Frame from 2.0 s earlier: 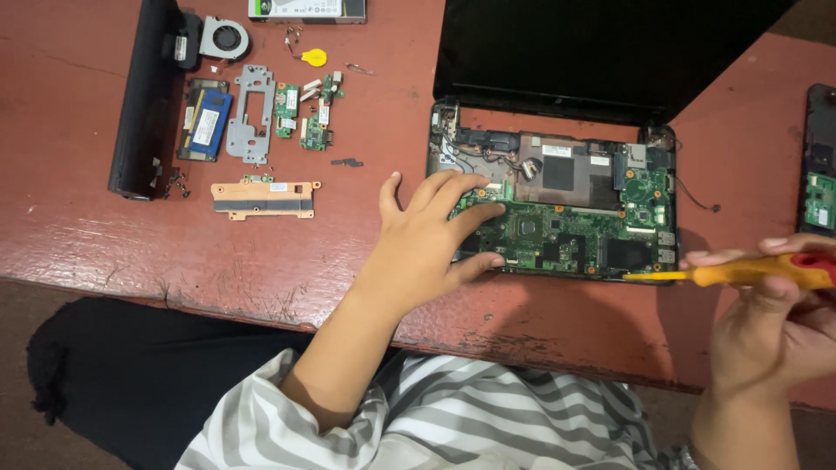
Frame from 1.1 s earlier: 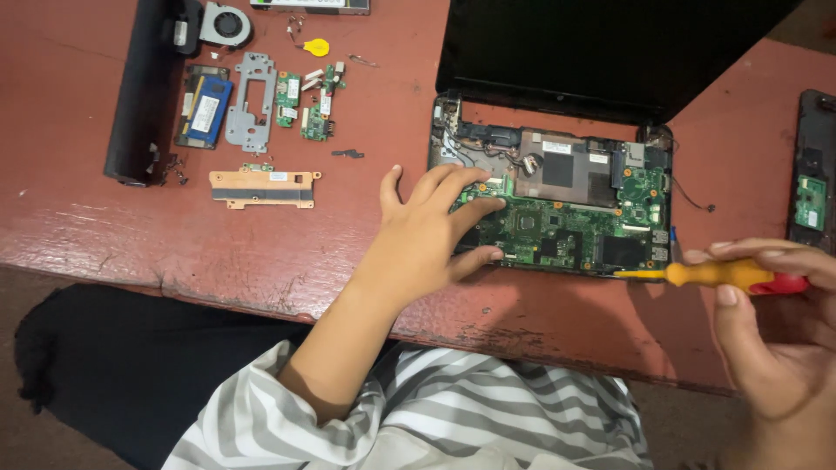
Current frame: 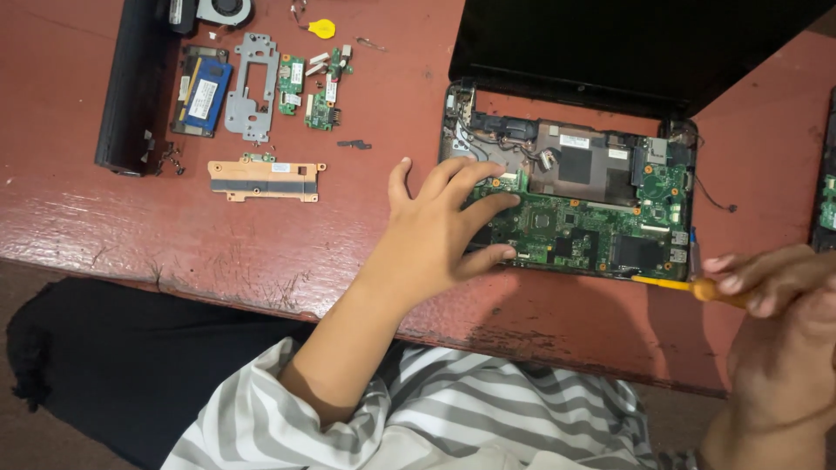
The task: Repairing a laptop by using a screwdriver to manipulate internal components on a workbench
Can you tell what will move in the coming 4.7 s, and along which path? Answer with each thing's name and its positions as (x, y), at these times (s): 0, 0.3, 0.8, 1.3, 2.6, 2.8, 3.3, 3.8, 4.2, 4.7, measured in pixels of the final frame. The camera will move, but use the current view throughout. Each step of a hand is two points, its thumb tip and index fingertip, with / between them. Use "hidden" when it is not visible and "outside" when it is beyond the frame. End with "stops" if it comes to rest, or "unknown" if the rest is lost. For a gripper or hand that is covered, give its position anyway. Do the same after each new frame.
yellow screwdriver with red cap: (718, 291) (730, 290) (728, 286) (732, 283) (745, 293) (748, 295) (738, 289) (738, 285) (746, 289) (734, 279)
right hand: (826, 303)/(767, 300) (824, 302)/(782, 260) (789, 291)/(768, 276) (813, 311)/(796, 279) outside/(783, 276) outside (801, 306)/(831, 293) (827, 305)/(810, 300) (806, 286)/(835, 276) (779, 290)/(806, 261)

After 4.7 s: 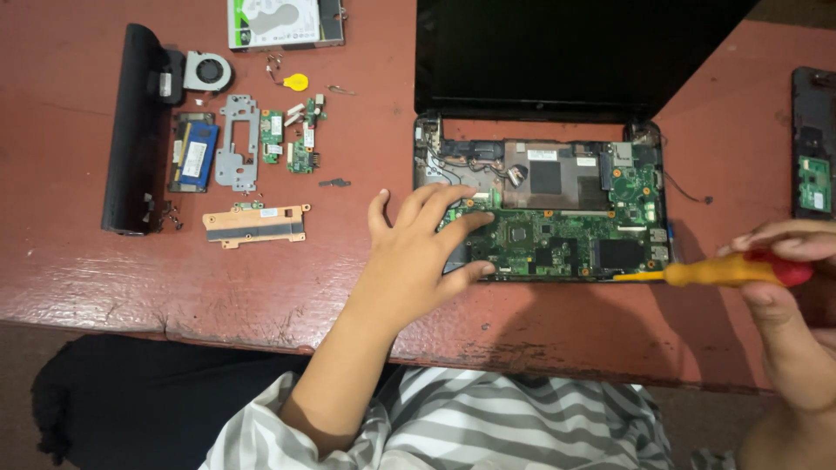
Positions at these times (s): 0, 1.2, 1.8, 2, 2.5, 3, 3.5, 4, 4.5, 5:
yellow screwdriver with red cap: (711, 272) (709, 275) (738, 270) (729, 252) (633, 226) (628, 229) (629, 231) (640, 228) (606, 219) (618, 208)
left hand: (489, 270)/(485, 220) (489, 269)/(484, 220) (487, 269)/(484, 221) (490, 270)/(486, 224) (441, 367)/(413, 331) (364, 382)/(359, 370) (358, 354)/(343, 346) (385, 394)/(356, 394) (463, 282)/(469, 230) (373, 201)/(372, 205)
right hand: (754, 279)/(777, 247) (740, 287)/(779, 250) (813, 278)/(800, 248) (802, 264)/(788, 231) (686, 224)/(699, 200) (683, 226)/(694, 202) (681, 228)/(689, 203) (693, 227)/(694, 201) (667, 215)/(680, 188) (674, 209)/(673, 181)

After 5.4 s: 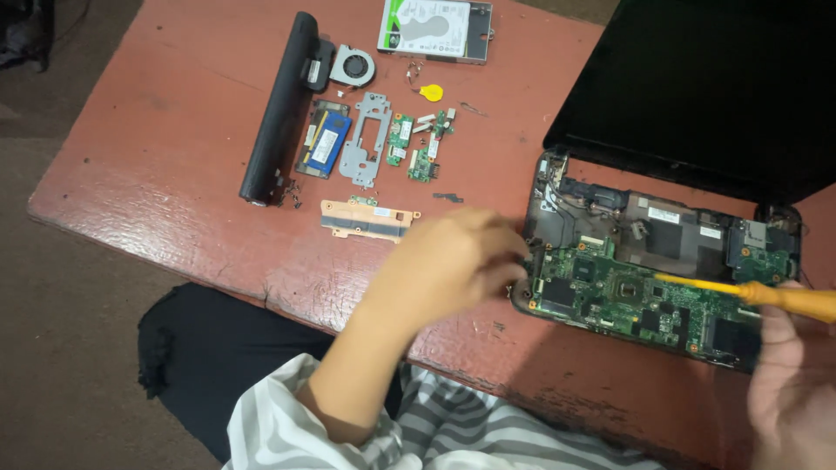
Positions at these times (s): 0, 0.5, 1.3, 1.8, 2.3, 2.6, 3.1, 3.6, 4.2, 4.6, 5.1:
yellow screwdriver with red cap: (760, 294) (632, 309) (663, 306) (721, 284) (784, 290) (823, 306) outside outside outside (830, 349) (835, 354)
left hand: (514, 270)/(514, 252) (504, 300)/(512, 260) (520, 294)/(536, 257) (443, 188)/(439, 184) (445, 198)/(443, 189) (447, 200)/(444, 187) (577, 276)/(579, 249) (694, 360)/(679, 346) (696, 354)/(692, 345) (696, 356)/(702, 338) (698, 355)/(697, 344)
right hand: outside/(823, 291) (666, 330)/(702, 320) (726, 347)/(737, 303) (808, 320)/(787, 290) (815, 316)/(793, 291) outside outside outside outside outside outside

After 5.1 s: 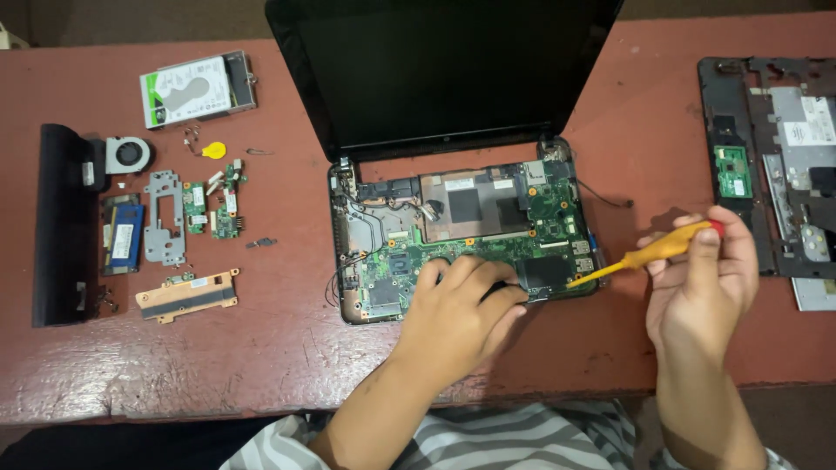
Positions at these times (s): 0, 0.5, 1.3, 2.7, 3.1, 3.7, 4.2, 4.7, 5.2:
yellow screwdriver with red cap: (649, 255) (691, 259) (726, 303) (581, 285) (579, 295) (612, 287) (604, 285) (659, 272) (639, 251)
small dark metal bracket: (537, 296) (534, 296) (540, 296) (546, 295) (538, 298) (268, 242) (268, 250) stops
left hand: (521, 307)/(520, 297) (520, 307)/(518, 297) (516, 302)/(522, 304) (515, 309)/(528, 299) (524, 305)/(519, 297) (259, 251)/(256, 239) (271, 257)/(250, 240) (403, 322)/(380, 261) (407, 338)/(374, 262)
right hand: (706, 230)/(712, 215) (763, 240)/(771, 224) (571, 286)/(555, 282) (571, 289)/(565, 285) (564, 303)/(556, 294) (582, 278)/(590, 253) (578, 278)/(587, 258) (640, 256)/(636, 248) (641, 223)/(661, 187)

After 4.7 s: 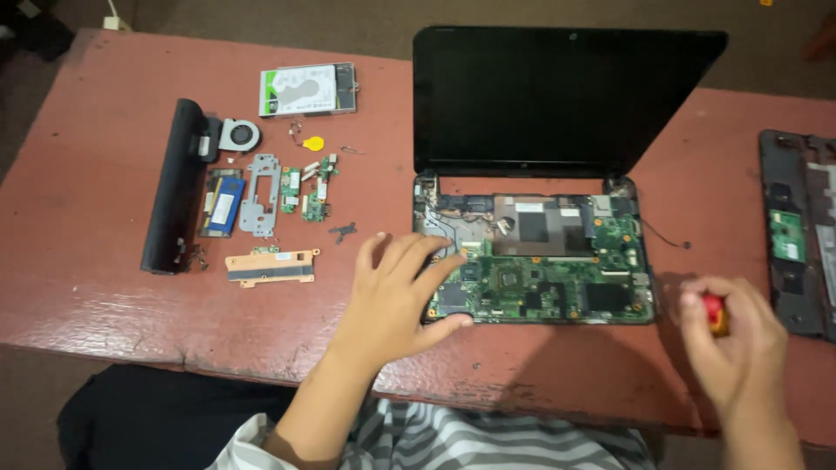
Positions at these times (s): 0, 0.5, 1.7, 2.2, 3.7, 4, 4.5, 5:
yellow screwdriver with red cap: (715, 313) (697, 292) stops
left hand: (472, 318)/(457, 259) (470, 336)/(447, 261) (477, 338)/(435, 286) (474, 339)/(441, 277) (422, 262)/(420, 260) (423, 263)/(424, 262) (427, 261)/(436, 263) (427, 265)/(432, 260)
right hand: (693, 297)/(689, 290) (692, 269)/(715, 238) (639, 191)/(628, 179) (638, 198)/(641, 212) stops

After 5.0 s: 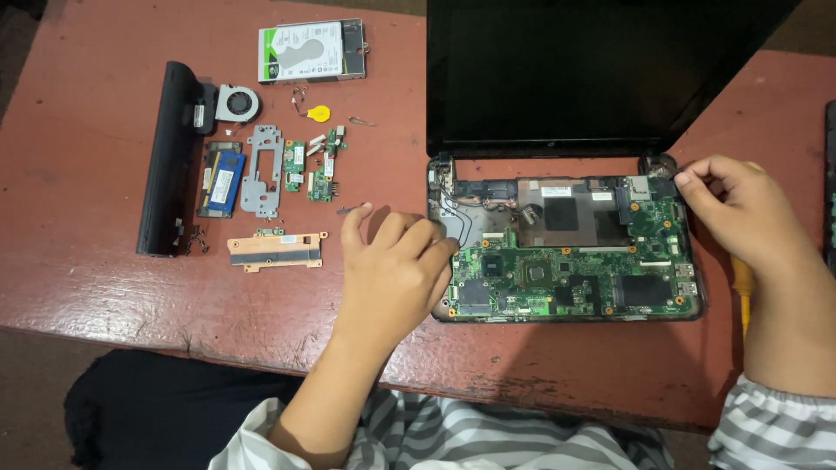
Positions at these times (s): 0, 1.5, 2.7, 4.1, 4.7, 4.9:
left hand: (443, 253)/(448, 248) (448, 260)/(452, 252) (488, 342)/(459, 246) (488, 312)/(461, 248) (485, 319)/(459, 247) (486, 320)/(460, 245)
right hand: (682, 178)/(682, 191) (681, 179)/(687, 187) (641, 220)/(656, 182) (638, 217)/(654, 180) (638, 219)/(649, 181) (648, 211)/(648, 182)

